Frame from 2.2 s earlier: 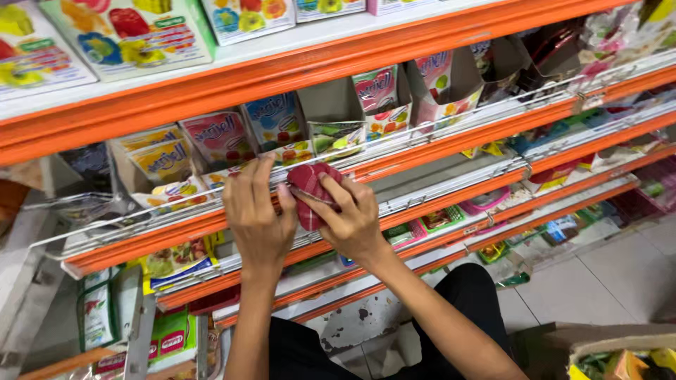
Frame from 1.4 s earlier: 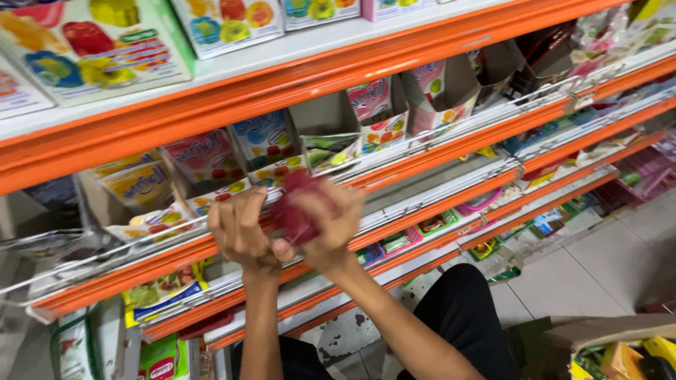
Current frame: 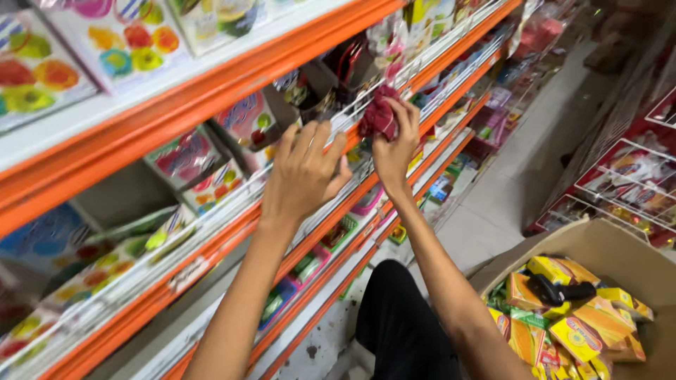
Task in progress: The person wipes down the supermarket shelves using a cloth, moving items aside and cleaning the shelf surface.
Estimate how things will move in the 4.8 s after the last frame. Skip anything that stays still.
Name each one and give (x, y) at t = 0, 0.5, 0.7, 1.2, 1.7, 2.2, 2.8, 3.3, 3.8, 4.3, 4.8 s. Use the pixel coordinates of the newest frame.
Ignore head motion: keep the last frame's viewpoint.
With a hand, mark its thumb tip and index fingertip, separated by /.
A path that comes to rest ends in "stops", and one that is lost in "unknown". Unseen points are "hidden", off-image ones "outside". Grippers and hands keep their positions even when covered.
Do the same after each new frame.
dark red checked cloth: (380, 114) (345, 126) (347, 131) (336, 126) (359, 111) (331, 169) (332, 152) (173, 298) (111, 359) (204, 283) (116, 307)
left hand: (347, 163)/(338, 141) (339, 180)/(337, 131) (338, 174)/(323, 139) (337, 170)/(318, 126) (332, 178)/(312, 134) (339, 191)/(316, 147) (304, 251)/(296, 217) (131, 334)/(69, 330) (117, 379)/(58, 370) (105, 354)/(94, 378) outside
right hand: (381, 126)/(387, 97) (353, 139)/(356, 109) (330, 144)/(340, 121) (316, 133)/(333, 117) (358, 117)/(361, 97) (335, 177)/(328, 149) (341, 162)/(334, 131) (178, 310)/(174, 265) (109, 373)/(107, 326) (128, 314)/(143, 289) (121, 326)/(125, 303)

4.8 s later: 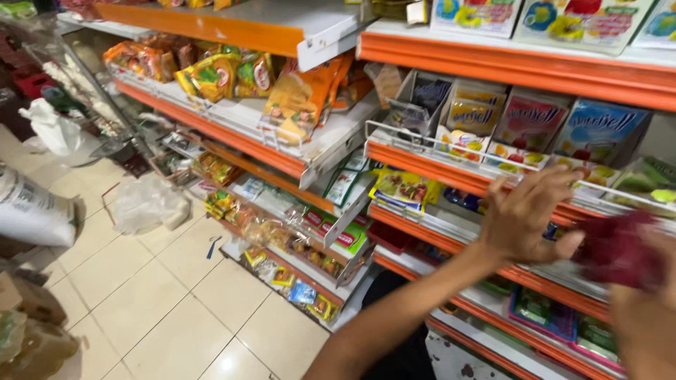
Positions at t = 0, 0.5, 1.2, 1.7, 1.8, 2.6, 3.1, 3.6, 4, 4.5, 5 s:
dark red checked cloth: (620, 250) outside outside outside outside outside (612, 249) outside (607, 250) (638, 308) (512, 269)
left hand: (582, 232)/(565, 195) (580, 200)/(568, 164) (561, 192)/(561, 186) (577, 212)/(558, 199) (587, 214)/(572, 199) (585, 209)/(596, 194) (596, 216)/(587, 197) (600, 214)/(595, 194) (596, 220)/(608, 194) (463, 233)/(470, 219) (447, 238)/(446, 217)
right hand: (595, 257)/(631, 257) outside outside outside outside outside (592, 269)/(650, 253) outside (601, 262)/(649, 247) (637, 304)/(670, 307) (488, 271)/(528, 263)

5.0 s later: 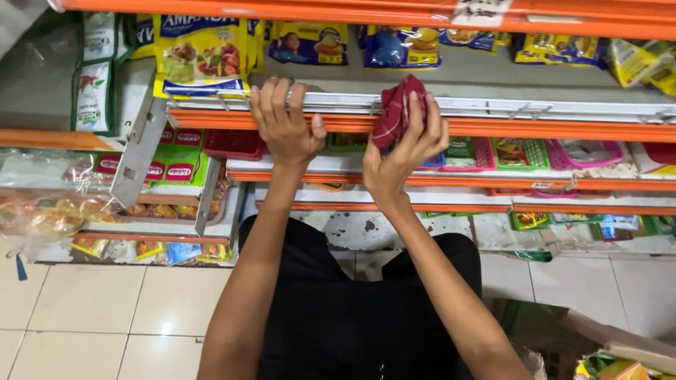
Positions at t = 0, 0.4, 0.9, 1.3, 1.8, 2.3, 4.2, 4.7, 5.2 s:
dark red checked cloth: (399, 112) (386, 109) (293, 119) (220, 111) (239, 116) (249, 121) (514, 86) (564, 110) (315, 123)
left hand: (315, 111)/(300, 83) (311, 112)/(299, 79) (289, 147)/(271, 117) (250, 128)/(221, 106) (274, 113)/(247, 112) (265, 126)/(252, 125) (526, 108)/(503, 89) (545, 149)/(565, 121) (312, 154)/(329, 143)
right hand: (376, 127)/(414, 95) (373, 131)/(401, 90) (296, 141)/(302, 106) (275, 103)/(277, 93) (312, 76)/(323, 85) (307, 70)/(318, 77) unknown

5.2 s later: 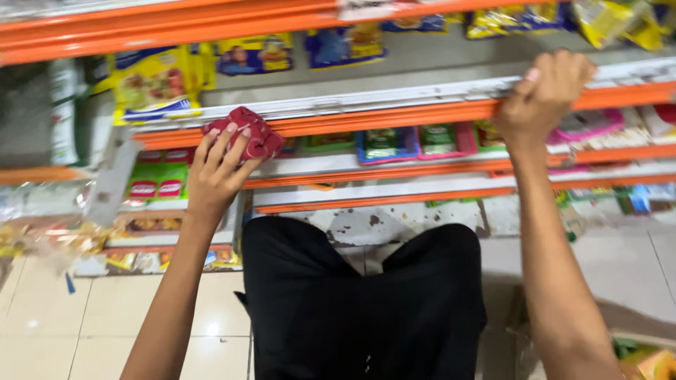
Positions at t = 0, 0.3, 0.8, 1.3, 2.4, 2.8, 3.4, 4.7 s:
dark red checked cloth: (246, 134) (275, 128) (333, 128) (514, 70) (496, 93) (591, 70) (627, 74) (507, 87)
left hand: (249, 163)/(262, 151) (273, 162)/(288, 143) (326, 154)/(348, 140) (496, 130)/(553, 57) (468, 88)/(442, 90) (459, 83)/(432, 90) (467, 77)/(436, 86) (294, 96)/(275, 78)
right hand: (527, 66)/(530, 76) (382, 103)/(393, 95) (360, 102)/(368, 94) (487, 124)/(533, 77) (501, 121)/(523, 98) (582, 96)/(613, 77) (627, 96)/(652, 63) (491, 105)/(509, 87)

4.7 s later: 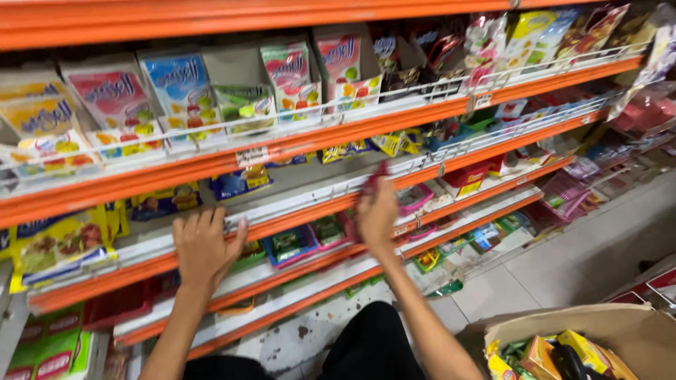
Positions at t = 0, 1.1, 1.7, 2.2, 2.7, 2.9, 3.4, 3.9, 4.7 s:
dark red checked cloth: (374, 184) (173, 229) (213, 210) (169, 239) (188, 218) (240, 202) (278, 195) (357, 168) (320, 198)
left hand: (241, 223)/(222, 215) (173, 241)/(146, 230) (188, 242)/(148, 223) (188, 235)/(148, 221) (199, 235)/(145, 221) (196, 231)/(153, 221) (237, 202)/(217, 193) (291, 202)/(279, 198) (285, 220)/(277, 212)
right hand: (370, 196)/(375, 183) (188, 230)/(188, 219) (160, 227)/(151, 220) (158, 226)/(159, 218) (203, 217)/(201, 210) (251, 211)/(246, 197) (282, 221)/(290, 203) (360, 182)/(359, 164) (318, 218)/(319, 199)

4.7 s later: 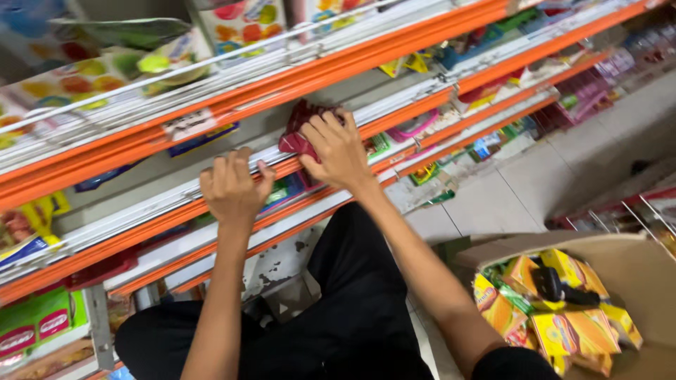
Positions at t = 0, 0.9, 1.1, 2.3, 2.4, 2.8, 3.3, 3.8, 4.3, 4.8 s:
dark red checked cloth: (303, 131) (252, 181) (185, 216) (245, 339) (249, 329) (200, 295) (130, 282) (143, 290) (151, 275) (200, 251)
left hand: (259, 161)/(246, 152) (234, 204)/(204, 197) (183, 276)/(128, 268) (202, 317)/(221, 309) (219, 323)/(219, 308) (183, 308)/(170, 302) (138, 281)/(113, 288) (132, 298)/(115, 298) (156, 276)/(134, 281) (197, 256)/(181, 262)
right hand: (301, 158)/(301, 132) (241, 204)/(240, 173) (163, 240)/(175, 209) (259, 337)/(252, 313) (256, 327)/(251, 304) (219, 294)/(209, 277) (137, 287)/(135, 276) (193, 285)/(179, 254) (229, 275)/(214, 234) (239, 276)/(223, 229)

